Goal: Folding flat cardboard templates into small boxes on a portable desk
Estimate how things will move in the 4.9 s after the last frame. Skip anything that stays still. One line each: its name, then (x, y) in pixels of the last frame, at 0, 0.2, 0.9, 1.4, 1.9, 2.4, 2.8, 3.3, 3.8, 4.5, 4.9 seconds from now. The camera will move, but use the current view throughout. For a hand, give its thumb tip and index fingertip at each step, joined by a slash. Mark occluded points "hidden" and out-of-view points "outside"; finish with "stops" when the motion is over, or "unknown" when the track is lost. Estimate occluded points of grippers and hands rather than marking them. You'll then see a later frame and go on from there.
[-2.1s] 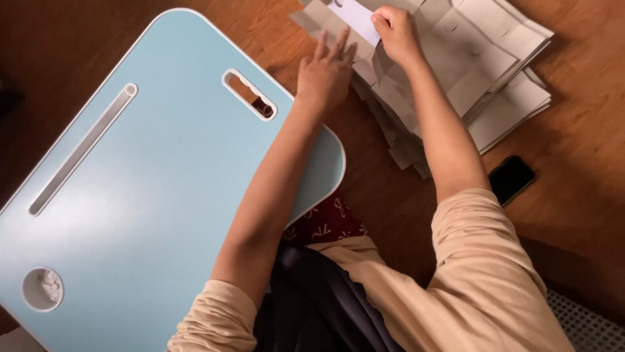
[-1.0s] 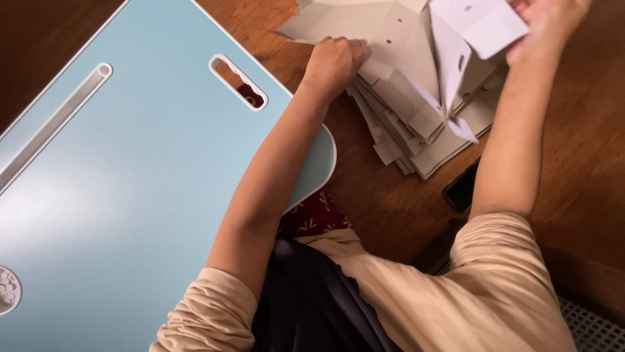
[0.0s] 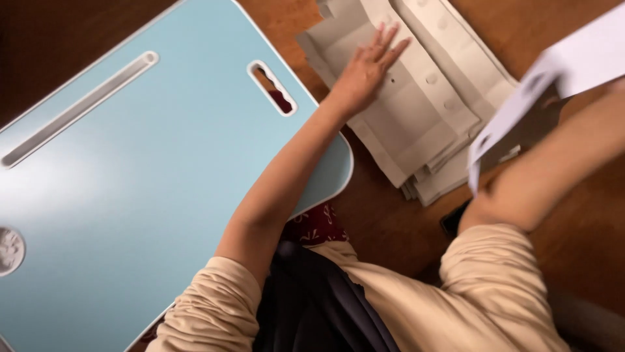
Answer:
white and grey cardboard box template: hidden (354, 92) (110, 164) (68, 179) (82, 170) (89, 183) (110, 181) (117, 180) (110, 226) (160, 201) (161, 202)
left hand: (368, 73)/(403, 41) (300, 52)/(314, 20) outside (98, 289)/(41, 280) (147, 296)/(125, 286) (140, 286)/(138, 298) (133, 270)/(117, 261) (167, 288)/(141, 259) (110, 322)/(102, 301) (92, 260)/(70, 245) (147, 248)/(128, 223)

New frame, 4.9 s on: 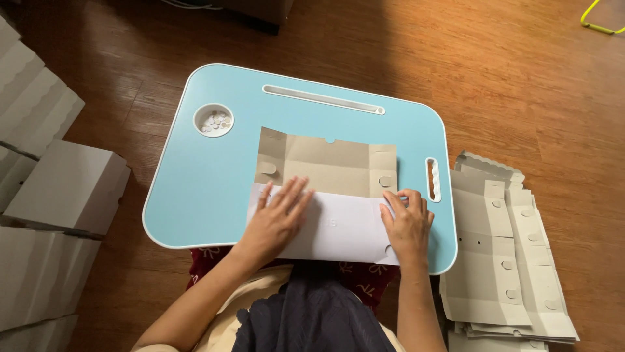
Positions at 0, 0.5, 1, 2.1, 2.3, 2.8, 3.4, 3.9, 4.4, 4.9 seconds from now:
left hand: (297, 217)/(310, 194) (318, 236)/(324, 206) (321, 236)/(326, 200) (326, 218)/(328, 189) (324, 213)/(327, 187) (313, 191)/(314, 165) (303, 188)/(289, 157) (320, 193)/(310, 158) (292, 187)/(273, 151) (275, 186)/(259, 156)
right hand: (382, 207)/(386, 194) (307, 227)/(313, 197) (370, 217)/(376, 192) (336, 143)/(339, 135) (335, 162)/(332, 160) (322, 179)/(320, 159) (341, 173)/(355, 151) (321, 180)/(325, 156) (360, 178)/(372, 155) (389, 202)/(396, 182)

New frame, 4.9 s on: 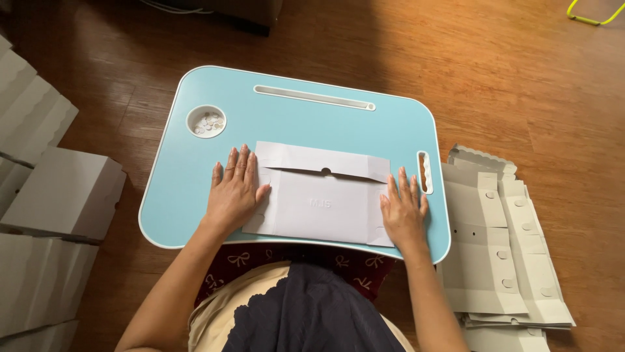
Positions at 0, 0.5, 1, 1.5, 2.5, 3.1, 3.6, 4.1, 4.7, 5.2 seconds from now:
white and grey cardboard box template: (319, 196) (323, 195) (321, 191) (322, 192) (311, 178) (316, 151) (321, 152) (322, 149) stops
left hand: (269, 184)/(253, 156) (306, 207)/(309, 177) (285, 196)/(279, 166) (264, 200)/(251, 162) (229, 242)/(244, 199) (257, 218)/(255, 219) (268, 233)/(280, 234) (304, 256)/(308, 234) (313, 272)/(338, 236) (315, 247)/(314, 212)
right hand: (382, 196)/(389, 176) (312, 204)/(315, 174) (358, 193)/(372, 170) (369, 215)/(394, 190) (381, 243)/(391, 216) (395, 226)/(385, 216) (381, 249)/(372, 245) (329, 257)/(331, 237) (368, 205)/(387, 182) (326, 216)/(334, 191)

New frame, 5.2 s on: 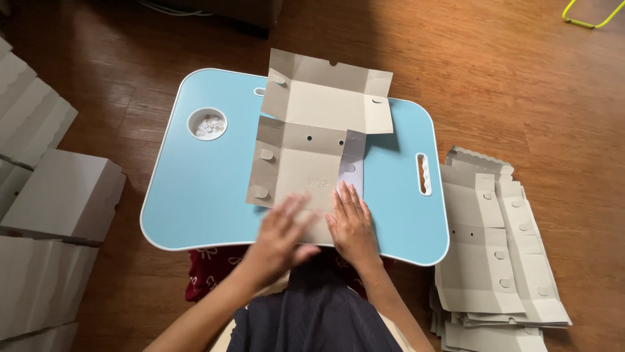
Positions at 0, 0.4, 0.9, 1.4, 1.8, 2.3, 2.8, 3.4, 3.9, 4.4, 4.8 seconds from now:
white and grey cardboard box template: (323, 146) (320, 147) (320, 148) (326, 157) (320, 158) (324, 158) (319, 163) (322, 156) (322, 159) (326, 152) (326, 153)
left hand: (315, 246)/(315, 212) (279, 180)/(264, 147) (340, 224)/(338, 186) (345, 241)/(343, 202) (333, 221)/(333, 183) (280, 108)/(271, 95) (295, 117)/(301, 118) (294, 104)/(266, 62) (319, 106)/(313, 83) (318, 100)/(307, 77) (252, 149)/(248, 125)
right hand: (326, 216)/(334, 192) (324, 217)/(332, 194) (339, 225)/(336, 198) (372, 136)/(392, 118) (336, 153)/(344, 136) (337, 152)/(345, 134) (340, 140)/(344, 140) (348, 114)/(348, 92) (336, 110)/(343, 94) (371, 102)/(375, 87) (420, 223)/(416, 197)

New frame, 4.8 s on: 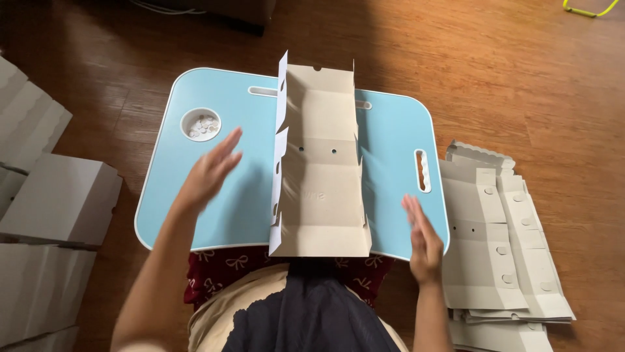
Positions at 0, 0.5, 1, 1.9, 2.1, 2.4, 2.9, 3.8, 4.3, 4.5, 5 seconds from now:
left hand: (242, 154)/(238, 130) (281, 256)/(281, 249) (274, 240)/(282, 230) (272, 216)/(274, 212) (273, 212)/(271, 216) (272, 210)/(272, 214) (266, 206)/(271, 197) (264, 198)/(272, 189) (279, 216)/(278, 178) (271, 216)/(275, 176) (272, 209)/(272, 174)
right hand: (415, 226)/(411, 199) (355, 263)/(362, 241) (354, 245)/(358, 235) (355, 230)/(352, 220) (356, 223)/(354, 215) (358, 218)/(358, 222) (357, 210)/(355, 205) (362, 202)/(360, 177) (360, 201)/(359, 176) (360, 201)/(359, 175) (359, 195)/(358, 176)

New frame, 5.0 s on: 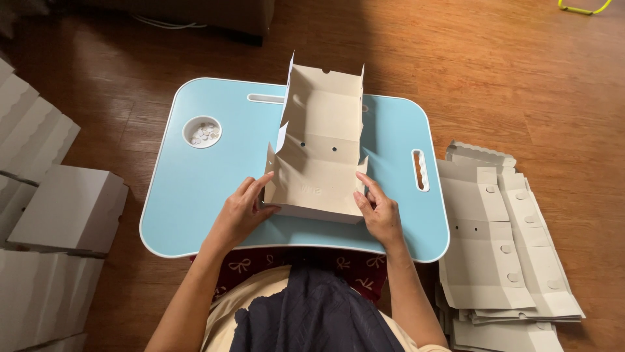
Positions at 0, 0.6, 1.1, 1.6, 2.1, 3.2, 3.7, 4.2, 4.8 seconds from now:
white and grey cardboard box template: (318, 147) (317, 146) (314, 144) (313, 143) (313, 144) (312, 140) (309, 137) (312, 135) (314, 134)
left hand: (274, 210)/(273, 175) (366, 226)/(365, 207) (354, 215)/(352, 213) (353, 212)/(356, 204) (352, 209)/(356, 201) (352, 208)/(355, 201) (348, 204)/(351, 202) (353, 206)/(356, 196) (359, 205)/(364, 193)
right hand: (359, 194)/(358, 175) (362, 192)/(358, 175) (362, 202)/(368, 181) (355, 201)/(365, 178) (359, 201)/(367, 180) (356, 198)/(360, 182) (360, 194)/(362, 183) (369, 188)/(374, 184) (368, 192)/(367, 195)

